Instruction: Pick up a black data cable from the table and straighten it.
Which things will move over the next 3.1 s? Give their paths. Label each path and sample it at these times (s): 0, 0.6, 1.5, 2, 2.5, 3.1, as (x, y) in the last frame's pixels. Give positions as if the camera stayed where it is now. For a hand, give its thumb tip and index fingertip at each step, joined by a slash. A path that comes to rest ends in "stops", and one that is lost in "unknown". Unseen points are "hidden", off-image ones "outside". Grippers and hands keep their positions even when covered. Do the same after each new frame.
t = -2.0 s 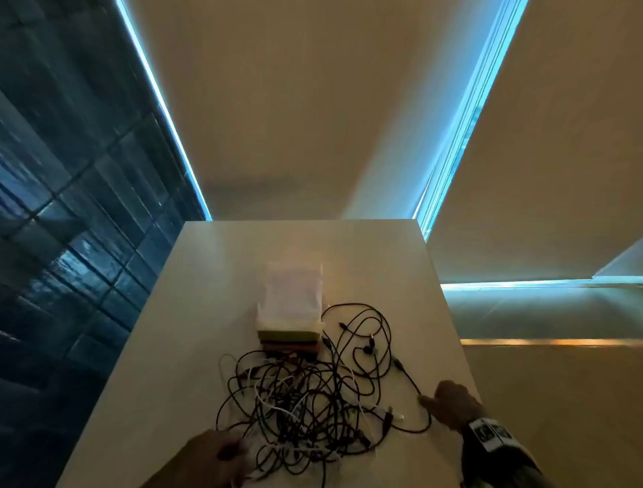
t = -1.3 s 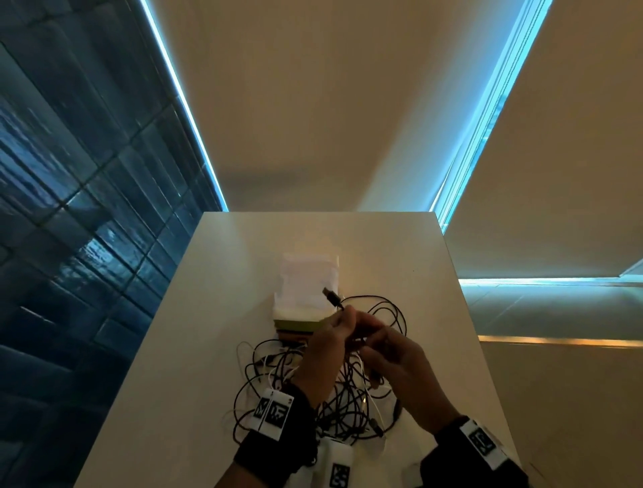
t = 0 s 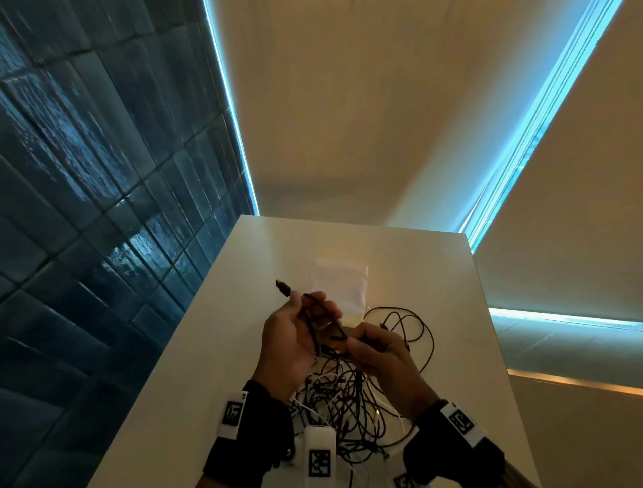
black data cable: (320, 317) (294, 306) (310, 307) (293, 305) (330, 309) (320, 303)
left hand: (296, 291)/(326, 298) (268, 244)/(282, 268) (301, 271)/(315, 288) (272, 247)/(286, 268) (309, 297)/(330, 320) (308, 280)/(321, 295)
right hand: (351, 342)/(349, 352) (352, 367)/(358, 390) (335, 337)/(336, 353) (348, 351)/(357, 373) (348, 318)/(339, 328) (337, 343)/(339, 362)

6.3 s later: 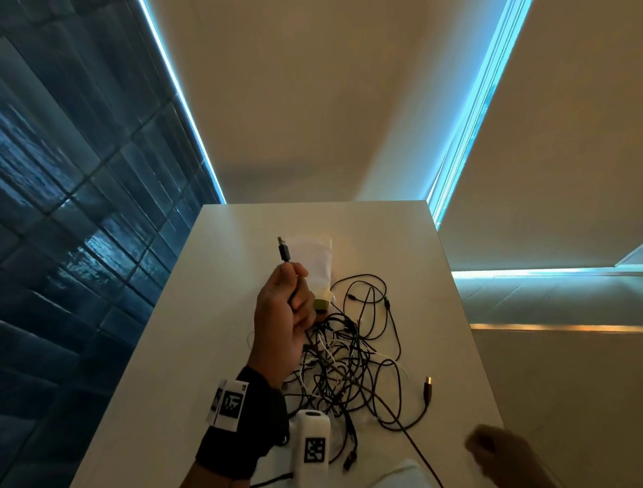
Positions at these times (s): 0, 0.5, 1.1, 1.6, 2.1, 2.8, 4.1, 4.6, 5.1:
black data cable: hidden (311, 313) (320, 273) (290, 273) (273, 266) (256, 281) (235, 280) (278, 284) (264, 269)

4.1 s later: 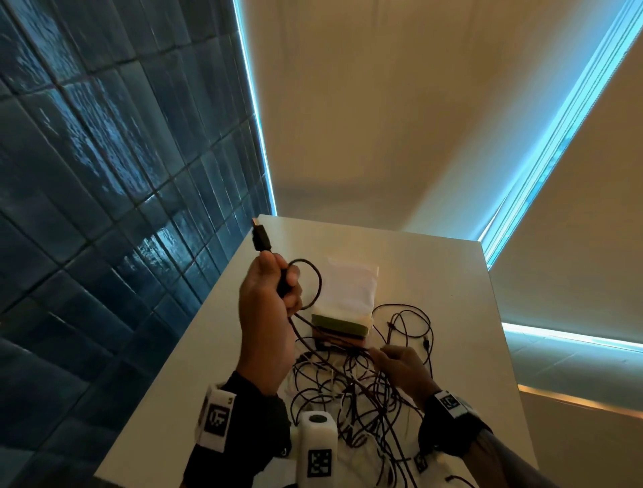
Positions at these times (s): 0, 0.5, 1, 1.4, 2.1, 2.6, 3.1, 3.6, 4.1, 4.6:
black data cable: (291, 292) (331, 303) (322, 287) (310, 282) (330, 290) (320, 290) (311, 292) (336, 297) (337, 301) (330, 289)
left hand: (269, 253)/(285, 267) (314, 288)/(340, 299) (310, 264)/(319, 278) (292, 252)/(305, 271) (318, 278)/(340, 287) (306, 255)/(317, 275) (296, 258)/(310, 276) (321, 283)/(334, 294) (325, 278)/(336, 290) (318, 262)/(328, 274)
right hand: (370, 349)/(375, 369) (354, 316)/(352, 319) (360, 339)/(364, 359) (356, 341)/(356, 358) (347, 315)/(356, 320) (352, 331)/(350, 341) (357, 332)/(357, 327) (343, 310)/(357, 312) (337, 325)/(348, 321) (347, 345)/(346, 349)

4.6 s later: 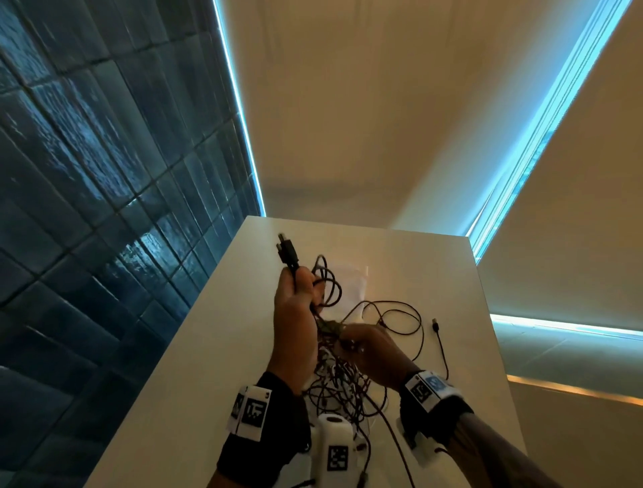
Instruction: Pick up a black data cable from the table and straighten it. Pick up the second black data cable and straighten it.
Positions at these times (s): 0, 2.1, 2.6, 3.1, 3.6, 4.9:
black data cable: (318, 292) (429, 350) (366, 392) (417, 419) (400, 423) (385, 386)
left hand: (303, 266)/(314, 278) (412, 264)/(426, 280) (265, 241)/(269, 242) (389, 311)/(408, 322) (381, 319)/(391, 334) (357, 282)/(373, 287)
right hand: (337, 348)/(335, 352) (450, 363)/(429, 386) unknown

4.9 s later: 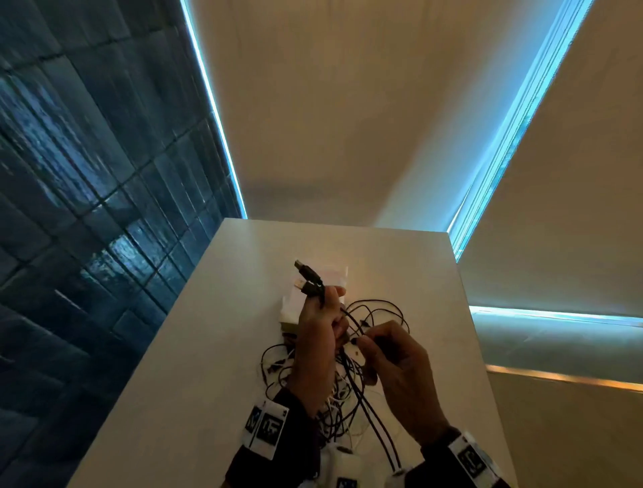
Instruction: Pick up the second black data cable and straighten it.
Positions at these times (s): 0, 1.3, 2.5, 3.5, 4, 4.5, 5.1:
black data cable: (360, 394) (306, 409) (303, 400) (294, 385) (288, 396) (303, 401) (309, 388)
black USB data cable: (342, 320) (296, 344) (284, 308) (280, 320) (270, 315) (291, 298) (283, 312)
left hand: (329, 288)/(346, 292) (251, 291)/(268, 310) (238, 285)/(246, 299) (239, 287)/(252, 302) (222, 280)/(234, 300) (252, 307)/(266, 317) (245, 283)/(258, 300)
right hand: (361, 342)/(362, 347) (344, 342)/(346, 359) (335, 350)/(339, 367) (290, 345)/(297, 363) (331, 345)/(334, 363) (317, 297)/(317, 304) (314, 338)/(323, 351)

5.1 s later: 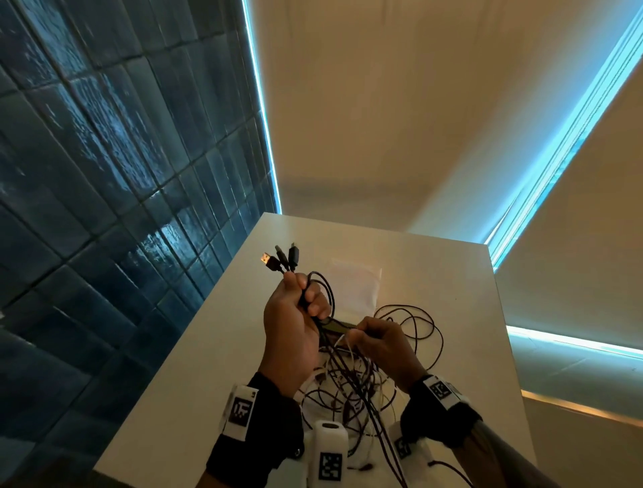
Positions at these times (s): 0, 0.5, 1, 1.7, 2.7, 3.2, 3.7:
black data cable: (347, 374) (330, 369) (339, 386) (344, 372) (343, 390) (343, 372) (318, 373)
black USB data cable: (323, 302) (310, 298) (342, 292) (327, 294) (332, 298) (320, 289) (293, 298)
left hand: (293, 271)/(305, 287) (270, 258)/(282, 278) (306, 290)/(317, 300) (290, 268)/(301, 283) (306, 290)/(324, 304) (283, 259)/(297, 274) (255, 259)/(268, 277)
right hand: (349, 331)/(356, 345) (364, 331)/(370, 343) (392, 289)/(382, 301) (357, 333)/(360, 353) (345, 292)/(349, 299) (356, 325)/(356, 341) (380, 315)/(377, 327)

